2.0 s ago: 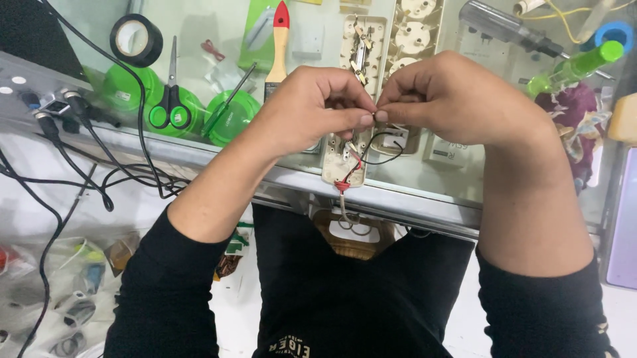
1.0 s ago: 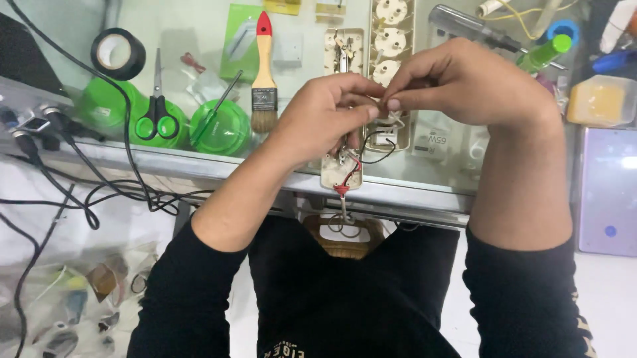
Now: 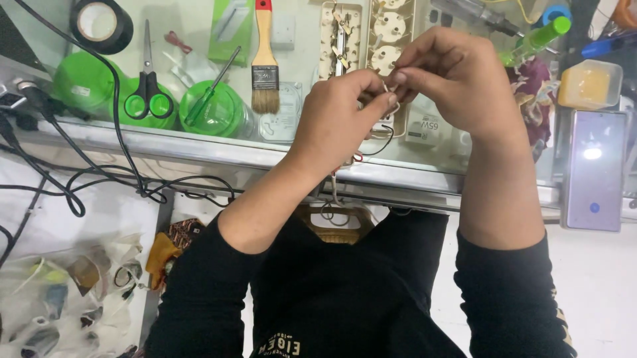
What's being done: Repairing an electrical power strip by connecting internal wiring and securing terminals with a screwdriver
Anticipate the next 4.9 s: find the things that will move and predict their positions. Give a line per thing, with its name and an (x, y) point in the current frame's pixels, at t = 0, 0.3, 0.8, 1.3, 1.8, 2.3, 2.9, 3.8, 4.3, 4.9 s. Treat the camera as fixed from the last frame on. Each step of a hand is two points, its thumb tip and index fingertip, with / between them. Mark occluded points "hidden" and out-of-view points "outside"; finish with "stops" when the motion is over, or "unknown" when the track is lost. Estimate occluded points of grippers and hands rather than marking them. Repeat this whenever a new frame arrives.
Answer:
right hand: (396, 74)/(403, 67) (391, 90)/(392, 84) (388, 88)/(388, 85) (396, 81)/(392, 79) (404, 75)/(390, 67) (399, 86)/(392, 68) (397, 81)/(399, 74) (397, 86)/(396, 85) (398, 83)/(395, 72) (397, 82)/(390, 71)

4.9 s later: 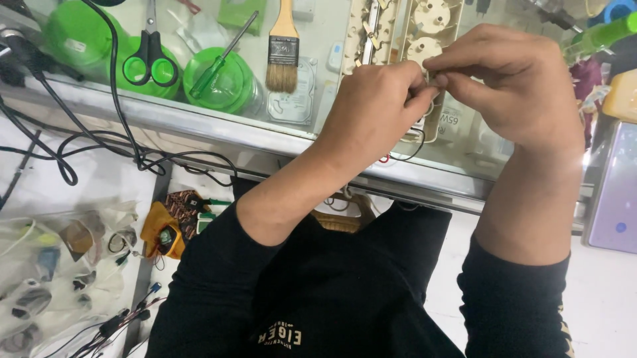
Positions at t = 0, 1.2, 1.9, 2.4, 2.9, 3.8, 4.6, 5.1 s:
power strip base with metal contacts: (365, 60) (365, 60) (365, 60) (363, 79) (362, 85) (361, 87) (362, 89) (364, 72)
thin white wire: (430, 103) (435, 100) (428, 91) (392, 116) (390, 116) (386, 114) (389, 112) (401, 118)
left hand: (436, 89)/(416, 105) (435, 87)/(418, 101) (409, 80)/(415, 75) (350, 135)/(343, 93) (351, 134)/(342, 100) (349, 135)/(342, 102) (348, 135)/(342, 101) (392, 103)/(392, 95)
right hand: (436, 74)/(431, 60) (433, 66)/(424, 63) (429, 56)/(426, 56) (379, 101)/(376, 98) (369, 106)/(371, 101) (379, 101)/(384, 77) (382, 92)/(376, 67) (400, 92)/(441, 56)

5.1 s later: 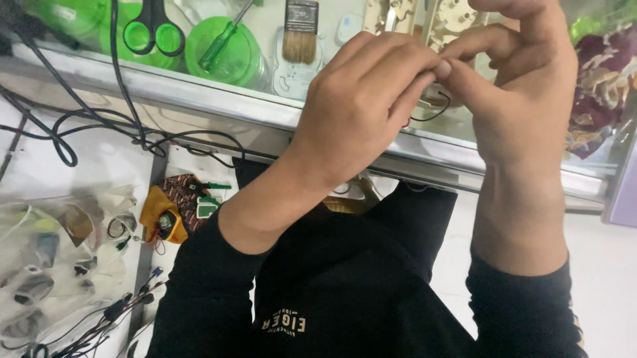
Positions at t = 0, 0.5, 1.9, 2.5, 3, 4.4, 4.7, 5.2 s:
power strip base with metal contacts: (384, 30) (384, 30) (391, 39) (385, 40) (383, 40) (382, 26) (372, 27) (383, 25)
thin white wire: (438, 85) (446, 65) (432, 70) (434, 85) (435, 82) (438, 93) (421, 64) (420, 53)
left hand: (430, 67)/(436, 56) (413, 77)/(417, 75) (385, 55)/(389, 55) (368, 71)/(376, 73) (366, 71)/(373, 77) (425, 44)/(407, 63) (406, 59)/(404, 57) (421, 51)/(419, 47)
right hand: (435, 56)/(489, 12) (473, 64)/(474, 43) (425, 80)/(438, 65) (419, 54)/(383, 19) (400, 50)/(382, 37) (439, 64)/(430, 63) (437, 66)/(413, 53) (410, 58)/(412, 49)

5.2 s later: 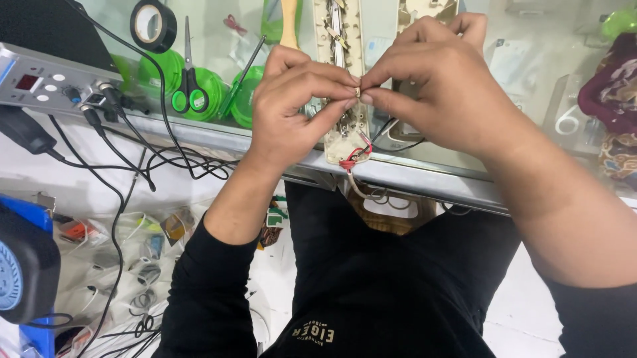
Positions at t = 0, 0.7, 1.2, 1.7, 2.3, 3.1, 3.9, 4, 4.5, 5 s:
power strip base with metal contacts: (341, 70) (340, 71) (350, 71) (350, 69) (354, 65) (351, 66) (346, 65) stops
thin white wire: (362, 95) (392, 124) (394, 128) (395, 129) (398, 127) (396, 126) stops
left hand: (358, 96)/(350, 94) (358, 93)/(342, 106) (362, 73)/(343, 102) (360, 77)/(344, 98) (363, 75)/(344, 97) (362, 80)/(352, 95) (354, 90)/(350, 91) (357, 91)/(347, 91) (353, 93)/(348, 93) (343, 91)/(356, 87)
right hand: (361, 99)/(360, 91) (377, 81)/(366, 79) (392, 75)/(375, 79) (389, 74)/(378, 80) (393, 71)/(382, 80) (392, 73)/(380, 80) stops

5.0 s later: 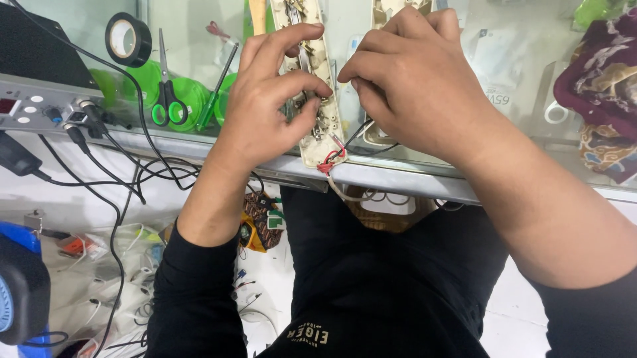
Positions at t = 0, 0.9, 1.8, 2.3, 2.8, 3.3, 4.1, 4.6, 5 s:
power strip base with metal contacts: (310, 74) (308, 71) (289, 75) (274, 74) (275, 73) (279, 68) (287, 65) (285, 65) (282, 65)
thin white wire: (366, 133) (367, 131) (312, 97) (315, 96) (317, 92) hidden hidden hidden hidden
left hand: (313, 97)/(325, 93) (318, 96)/(328, 89) (321, 136)/(266, 92) (306, 132)/(253, 93) (304, 131)/(253, 93) (303, 131)/(239, 95) (304, 132)/(245, 93) stops
right hand: (357, 78)/(345, 84) (358, 77)/(346, 83) (313, 101)/(309, 94) (314, 109)/(321, 93) (320, 96)/(323, 92) (307, 94)/(313, 88) (314, 92)/(326, 84) (312, 96)/(317, 85) (311, 92)/(320, 86)

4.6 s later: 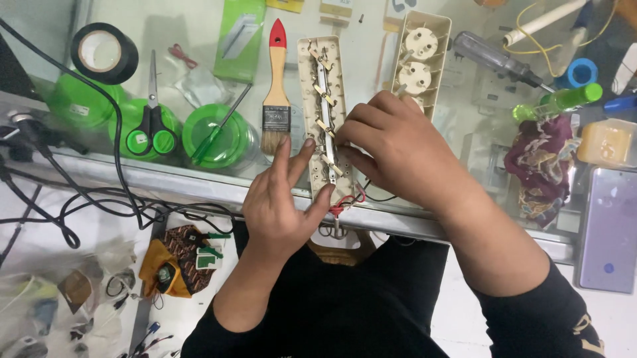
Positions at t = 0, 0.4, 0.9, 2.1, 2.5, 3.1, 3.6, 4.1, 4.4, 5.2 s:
power strip base with metal contacts: (325, 123) (322, 123) (319, 129) (325, 132) (321, 130) (326, 134) (329, 133) (333, 131) (333, 129) (338, 129)
thin white wire: hidden hidden (366, 181) (348, 151) (345, 150) (373, 183) (373, 186) (384, 191) (384, 190) (396, 190)
left hand: (332, 179)/(285, 144) (331, 180)/(284, 144) (324, 183)/(280, 144) (322, 180)/(290, 144) (321, 179)/(291, 143) (331, 172)/(325, 150) (344, 157)/(336, 153) (342, 153)/(340, 151) (337, 154)/(344, 145) (344, 151)/(348, 138)
right hand: (337, 150)/(344, 141) (337, 147)/(347, 143) (345, 144)/(354, 136) (346, 158)/(356, 145) (343, 151)/(356, 144) (352, 153)/(354, 146) (350, 150)/(353, 149) (383, 145)/(350, 152) (396, 147)/(371, 142) (413, 181)/(392, 179)

